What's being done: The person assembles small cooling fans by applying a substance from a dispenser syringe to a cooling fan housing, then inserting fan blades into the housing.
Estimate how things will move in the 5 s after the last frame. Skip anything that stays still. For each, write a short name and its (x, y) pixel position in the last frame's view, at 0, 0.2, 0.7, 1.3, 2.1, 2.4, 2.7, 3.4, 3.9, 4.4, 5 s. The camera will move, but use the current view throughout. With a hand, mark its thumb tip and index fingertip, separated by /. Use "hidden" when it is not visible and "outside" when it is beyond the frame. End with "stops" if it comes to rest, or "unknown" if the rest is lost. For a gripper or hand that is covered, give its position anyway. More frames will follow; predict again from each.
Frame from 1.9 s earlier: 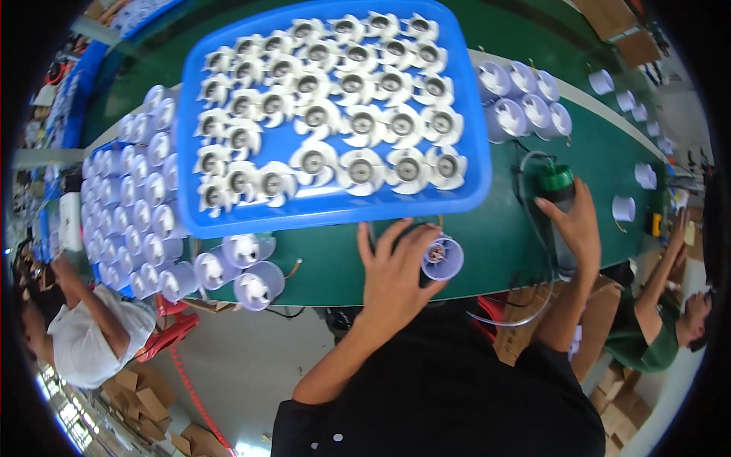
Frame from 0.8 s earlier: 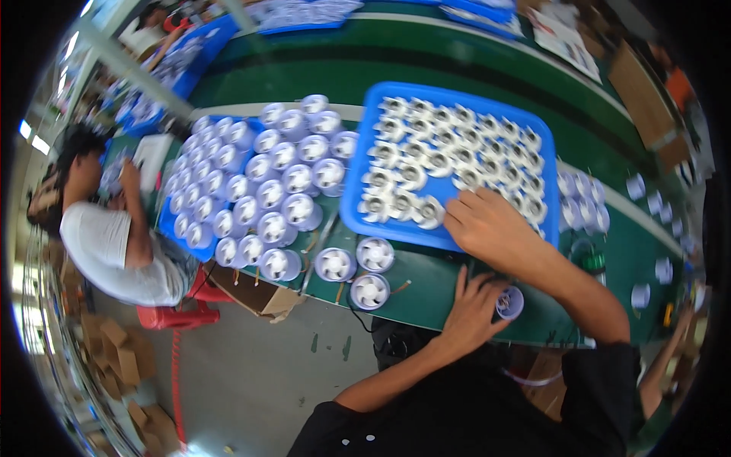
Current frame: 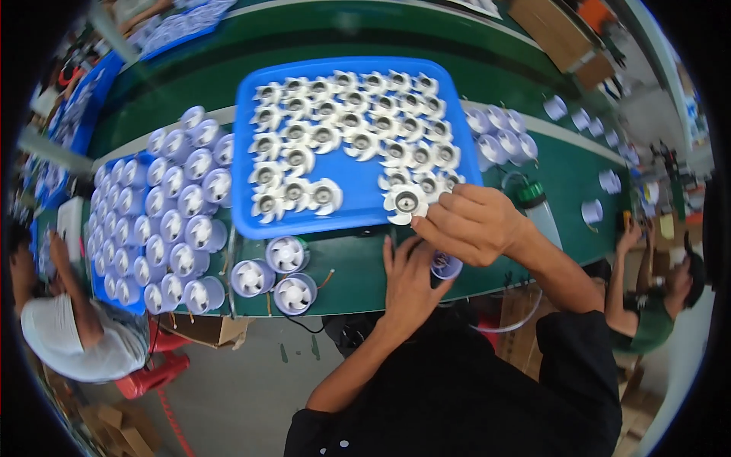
dispenser syringe with green cap: (539, 217) (539, 217) (539, 217) (539, 217) (539, 217) (539, 217) (539, 217) (539, 217) (541, 211) (575, 224) (541, 234)
lavender fan housing: (445, 264) (440, 264) (442, 267) (444, 290) hidden hidden hidden hidden hidden hidden hidden
white fan blade: (405, 202) (447, 235) (437, 269) (449, 290) hidden hidden hidden hidden hidden hidden hidden
lavender fan housing: (592, 211) (592, 211) (592, 211) (592, 211) (592, 211) (592, 208) (589, 204) (462, 237) (462, 237) (457, 258) (462, 255)
left hand: (447, 273)/(436, 239) (441, 278)/(432, 240) (446, 279)/(441, 244) (449, 306)/(447, 279) (85, 270)/(80, 268) (62, 274)/(55, 255) unknown
right hand: (434, 224)/(425, 214) (465, 247)/(468, 235) (468, 257)/(470, 255) (468, 239)/(477, 254) (472, 243)/(479, 255) (593, 208)/(603, 206) (588, 203)/(592, 208) (539, 221)/(543, 207) (532, 216)/(551, 188) (627, 242)/(607, 172) (602, 260)/(577, 171)

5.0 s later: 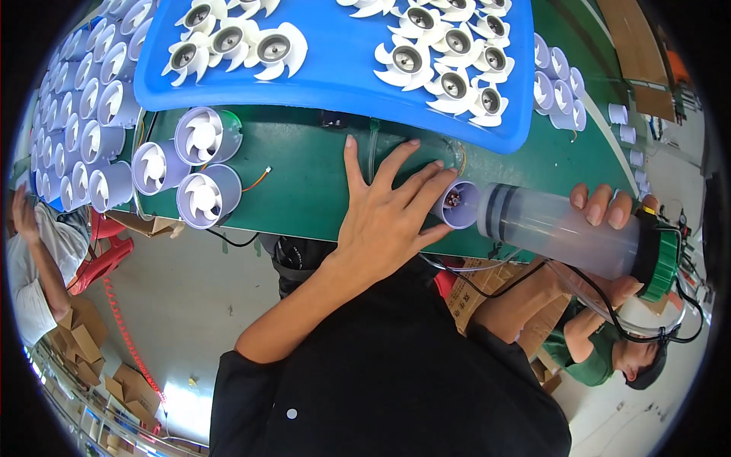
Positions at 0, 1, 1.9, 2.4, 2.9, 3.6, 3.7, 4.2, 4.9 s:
dispenser syringe with green cap: (577, 235) (580, 241) (547, 191) stops
lavender fan housing: (459, 203) (462, 204) (447, 198) (425, 208) (421, 211) hidden hidden hidden hidden
white fan blade: (368, 5) (368, 5) (368, 5) hidden hidden hidden hidden hidden (392, 88)
left hand: (441, 227)/(452, 172) (442, 227)/(455, 170) (436, 221)/(434, 167) (423, 210)/(420, 168) (421, 214)/(417, 168) (413, 213)/(414, 170) (413, 213)/(413, 166) (405, 215)/(402, 172) (417, 213)/(412, 171)
right hand: (627, 316)/(649, 192) (633, 321)/(654, 209) (545, 172)/(573, 148) (337, 63)/(341, 56) (330, 54)/(341, 52) (316, 40)/(323, 36) (317, 40)/(322, 37) (311, 40)/(317, 33) (386, 152)/(404, 148)

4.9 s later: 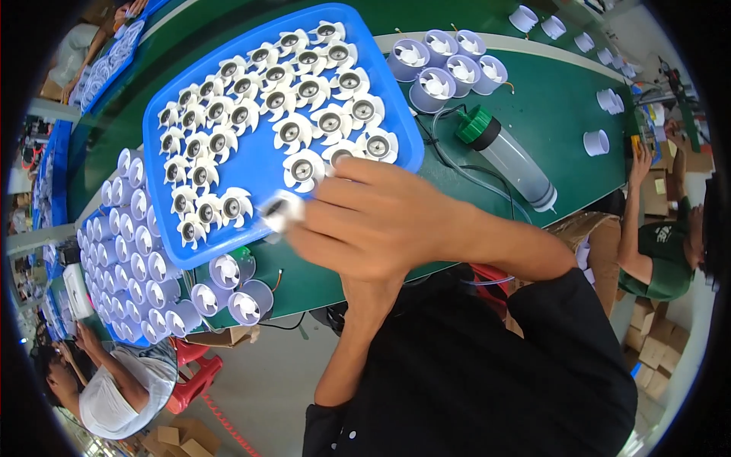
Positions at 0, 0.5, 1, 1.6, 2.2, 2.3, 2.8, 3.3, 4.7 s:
white fan blade: (281, 211) (440, 229) (441, 243) (419, 243) (420, 248) (418, 242) (419, 247) stops
left hand: (409, 244)/(383, 217) (413, 262)/(387, 219) (409, 262)/(387, 221) (415, 263)/(399, 222) (416, 266)/(401, 228) (414, 263)/(398, 224) stops
right hand: (319, 234)/(324, 228) (461, 242)/(459, 240) (459, 238)/(455, 232) (432, 253)/(426, 239) (436, 239)/(460, 246) (447, 243)/(462, 244) (434, 260)/(452, 254) (441, 258)/(461, 254) (441, 251)/(446, 248)

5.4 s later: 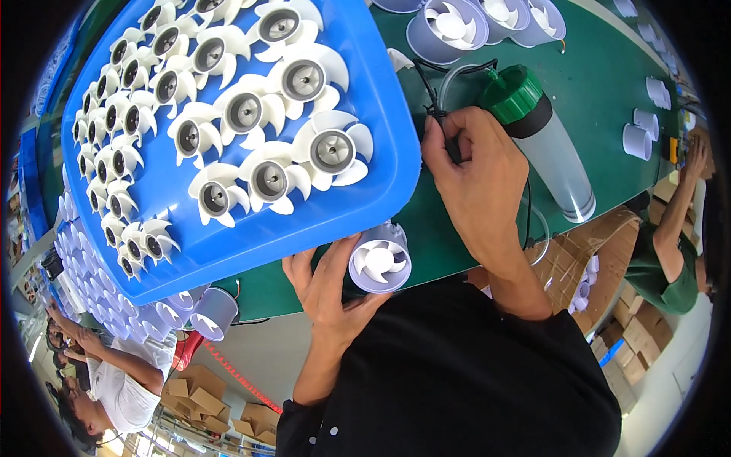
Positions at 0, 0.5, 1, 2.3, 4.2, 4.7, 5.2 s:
lavender fan housing: (379, 260) (380, 261) (379, 258) (396, 247) (91, 335) hidden hidden
white fan blade: (379, 262) (380, 261) (379, 259) (395, 247) (91, 335) hidden hidden
lavender fan housing: (636, 142) (636, 142) (636, 142) (636, 142) (636, 142) (636, 142) (622, 130)
left hand: (386, 270)/(353, 231) (385, 269)/(353, 230) (386, 268)/(353, 229) (392, 262)/(370, 221) (91, 328)/(94, 337) (80, 342)/(68, 335) (357, 308)/(357, 290)
right hand: (430, 127)/(450, 134) (433, 119)/(450, 134) (436, 118)/(449, 132) (407, 292)/(431, 286) (444, 175)/(457, 190) (457, 253)/(487, 260) (634, 130)/(639, 124)

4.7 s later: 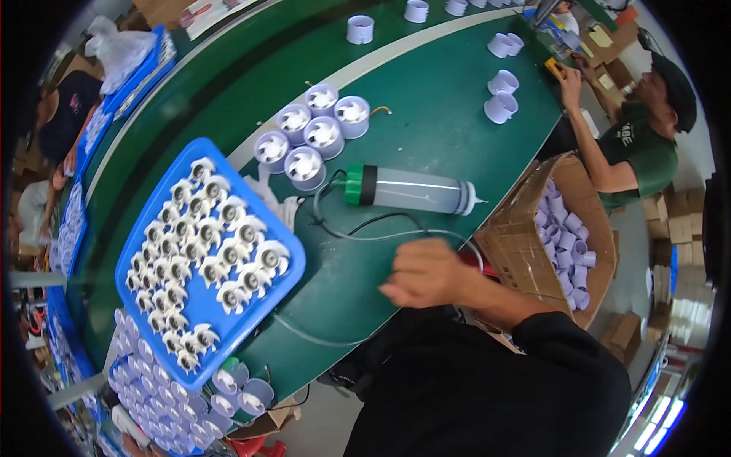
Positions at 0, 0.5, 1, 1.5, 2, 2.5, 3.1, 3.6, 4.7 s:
dispenser syringe with green cap: (411, 190) (411, 190) (411, 190) (411, 190) (411, 190) (496, 138) (409, 206) (348, 279) (354, 267)
lavender fan housing: (500, 107) (502, 108) (359, 305) (335, 322) (339, 304) (343, 301) (347, 295) (348, 288) (349, 287)
lavender fan housing: (504, 83) (504, 88) (392, 318) (361, 287) (346, 280) stops
left hand: (144, 446)/(131, 442) (339, 352)/(336, 341) (356, 327)/(306, 298) (355, 316)/(305, 317) (352, 315)/(301, 298) (350, 313)/(310, 296) (354, 311)/(312, 294) stops
right hand: (384, 289)/(411, 282) (506, 98)/(507, 89) (393, 309)/(381, 306) (381, 282)/(362, 283) (402, 195)/(396, 151) (475, 155)/(472, 98) (557, 181)/(350, 102) (448, 326)/(268, 236) (476, 311)/(322, 235)

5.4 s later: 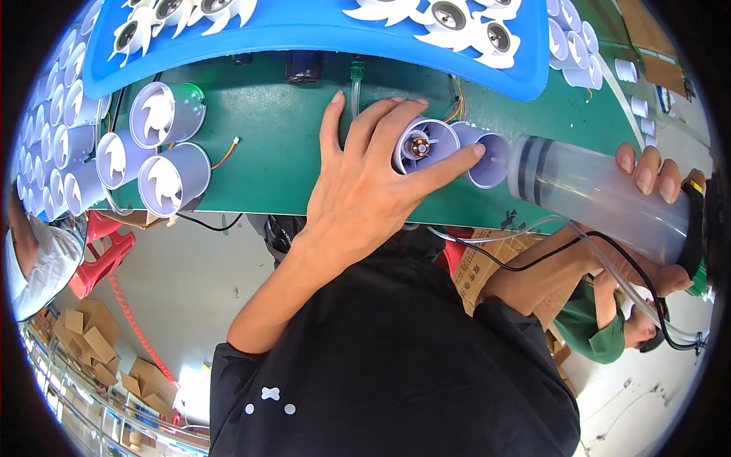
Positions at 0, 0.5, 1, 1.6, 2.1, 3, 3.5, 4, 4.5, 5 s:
dispenser syringe with green cap: (608, 200) (604, 197) (603, 198) (604, 190) (573, 174) stops
lavender fan housing: (426, 149) (428, 146) (428, 147) (426, 162) (406, 161) (369, 162) (380, 164) (379, 166) hidden (35, 177)
white fan blade: outside outside outside outside outside (406, 29) (378, 160) (396, 150) (32, 212) (39, 169)
left hand: (420, 170)/(469, 151) (423, 168)/(471, 149) (423, 170)/(470, 151) (427, 186)/(423, 122) (421, 183)/(402, 114) (390, 188)/(354, 112) (389, 185)/(371, 116) (398, 200)/(389, 171) unknown
right hand: (670, 319)/(696, 181) (669, 319)/(693, 172) (665, 319)/(694, 183) (592, 165)/(605, 154) (591, 62)/(602, 33) (467, 56)/(457, 27) (428, 160)/(431, 146) (519, 156)/(513, 196) (515, 133)/(499, 177) (540, 156)/(514, 192)

